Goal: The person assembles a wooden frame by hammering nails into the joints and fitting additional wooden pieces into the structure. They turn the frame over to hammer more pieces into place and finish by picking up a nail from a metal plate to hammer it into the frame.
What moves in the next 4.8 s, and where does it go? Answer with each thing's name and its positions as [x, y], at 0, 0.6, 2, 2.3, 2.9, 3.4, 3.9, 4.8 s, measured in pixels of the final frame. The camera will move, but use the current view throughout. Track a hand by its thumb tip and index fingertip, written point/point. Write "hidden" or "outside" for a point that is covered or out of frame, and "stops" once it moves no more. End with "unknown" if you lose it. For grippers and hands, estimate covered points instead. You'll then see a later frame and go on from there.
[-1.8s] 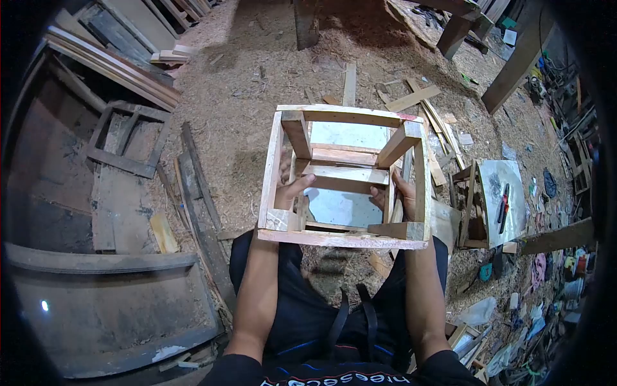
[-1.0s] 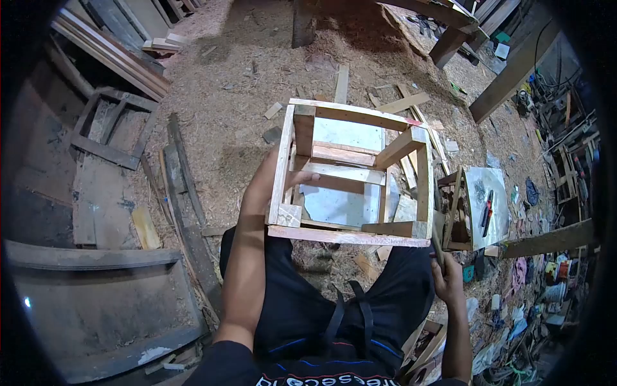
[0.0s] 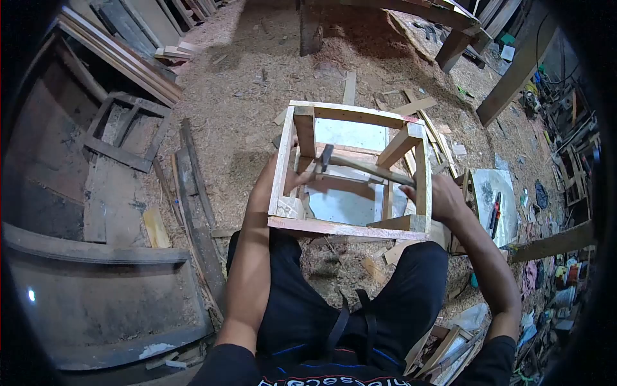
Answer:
wooden-handled hammer: [371, 171] [375, 183] [366, 171] [368, 168] [363, 169] [364, 160] [416, 202] [421, 144]
left hand: [315, 160]/[307, 134] [245, 117]/[270, 106] [325, 176]/[318, 139] [327, 179]/[316, 135] [327, 179]/[312, 134] [324, 177]/[314, 142] [331, 180]/[320, 137] [327, 178]/[313, 141]
right hand: [403, 196]/[419, 192] [411, 203]/[419, 192] [396, 198]/[409, 208] [394, 198]/[407, 207] [389, 198]/[401, 211] [391, 193]/[401, 205] [427, 251]/[432, 257] [391, 177]/[396, 178]

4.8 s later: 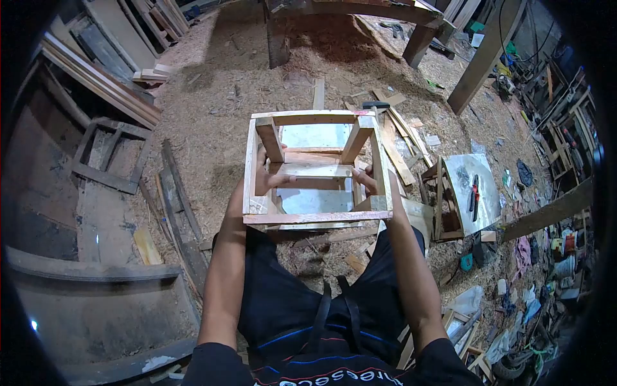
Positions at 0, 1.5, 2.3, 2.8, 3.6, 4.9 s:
wooden stool frame: [316, 171] [314, 172] [278, 161] [311, 133] [289, 108] [282, 118]
wooden-handled hammer: [380, 137] [363, 151] [416, 109] [394, 65] [359, 137] [284, 61]
left hand: [295, 180]/[280, 147] [293, 181]/[276, 147] [293, 192]/[320, 181] [311, 162]/[357, 172] [288, 196]/[287, 201] [251, 146]/[249, 158]
right hand: [355, 172]/[360, 173] [357, 159]/[356, 166] [417, 166]/[411, 156] [360, 115]/[381, 100] [393, 181]/[393, 171] [333, 54]/[314, 56]

